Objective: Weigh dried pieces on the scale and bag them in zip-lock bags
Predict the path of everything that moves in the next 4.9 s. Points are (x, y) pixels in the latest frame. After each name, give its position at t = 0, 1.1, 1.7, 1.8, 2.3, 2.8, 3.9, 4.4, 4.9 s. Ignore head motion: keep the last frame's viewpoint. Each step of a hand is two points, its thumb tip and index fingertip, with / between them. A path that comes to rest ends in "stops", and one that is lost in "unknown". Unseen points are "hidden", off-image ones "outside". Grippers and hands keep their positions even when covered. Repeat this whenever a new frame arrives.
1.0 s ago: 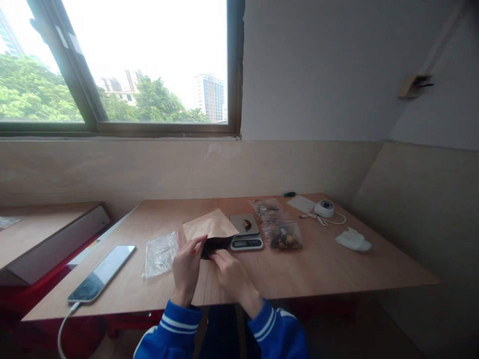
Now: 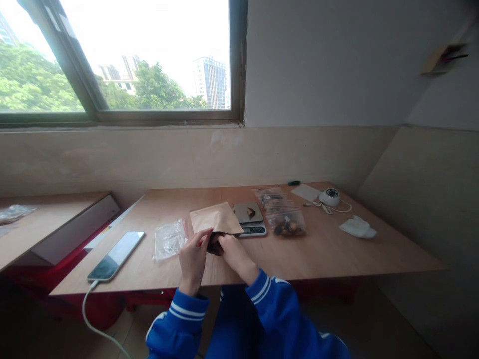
brown kraft paper pouch: (216, 220) (216, 219) (211, 213) (211, 214) (212, 215) (206, 213) stops
left hand: (209, 235)/(212, 230) (210, 240)/(212, 234) (203, 232)/(204, 226) (204, 232)/(204, 227) (205, 233)/(206, 227) (192, 234)/(192, 230) stops
right hand: (219, 244)/(211, 244) (219, 249)/(213, 247) (241, 223)/(239, 219) (243, 215)/(241, 214) (242, 213)/(240, 208) (247, 219)/(244, 216) (251, 227)/(250, 224) stops

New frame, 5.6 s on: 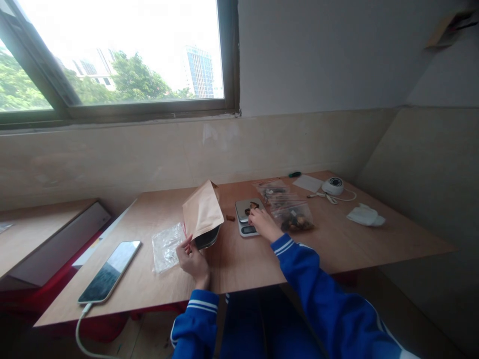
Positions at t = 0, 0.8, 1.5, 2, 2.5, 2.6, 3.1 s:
right hand: (254, 221)/(250, 225) (256, 225)/(252, 227) (253, 227)/(251, 225) (257, 224)/(256, 226) (246, 227)/(247, 226) (244, 227)/(245, 227) (257, 211)/(256, 212)

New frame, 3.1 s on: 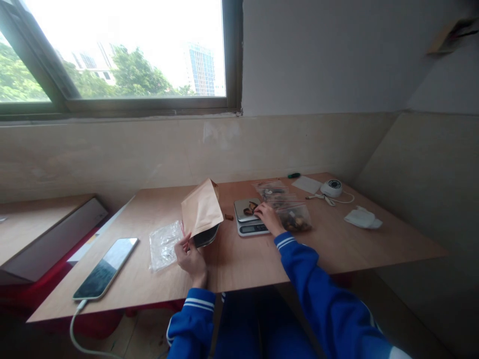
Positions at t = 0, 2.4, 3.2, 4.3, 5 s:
brown kraft paper pouch: (202, 211) (219, 219) (208, 209) (209, 209) (214, 212)
left hand: (191, 239)/(189, 235) (210, 236)/(212, 228) (204, 230)/(207, 226) (205, 228)/(204, 224) (206, 232)/(208, 228)

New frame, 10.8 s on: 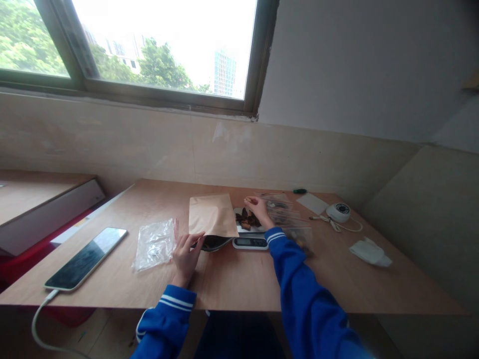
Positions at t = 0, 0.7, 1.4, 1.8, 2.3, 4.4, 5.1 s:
brown kraft paper pouch: (212, 217) (212, 218) (211, 216) (211, 219) (210, 218) (201, 212) (201, 212)
clear zip-lock bag: (155, 244) (155, 244) (155, 244) (155, 244) (155, 244) (158, 241) (248, 234)
left hand: (202, 237)/(203, 235) (202, 237)/(203, 236) (200, 236)/(200, 234) (201, 237)/(202, 235) (200, 237)/(201, 234) (172, 242)/(169, 247) (233, 253)/(233, 253)
right hand: (245, 201)/(245, 199) (258, 208)/(256, 210) (211, 249)/(203, 244) (204, 246)/(202, 241) (208, 248)/(199, 244) (281, 245)/(275, 242) (249, 251)/(243, 254)

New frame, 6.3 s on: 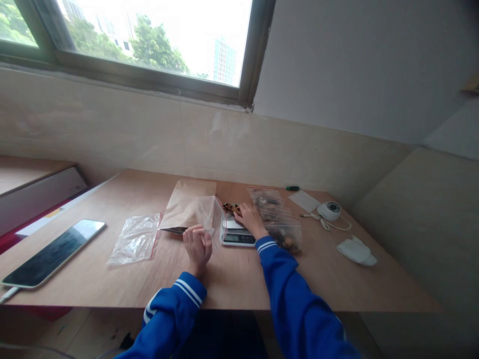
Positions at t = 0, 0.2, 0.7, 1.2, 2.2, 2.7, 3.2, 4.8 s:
bunch of brown dried pieces: (234, 209) (235, 210) (238, 212) (236, 213) (234, 215) (225, 213) (232, 213) (208, 232)
right hand: (236, 212)/(238, 211) (238, 211)/(239, 211) (239, 197)/(235, 204) (217, 210)/(211, 206) (242, 216)/(239, 217) (213, 209)/(212, 208) (233, 217)/(231, 209) (231, 203)/(230, 198)

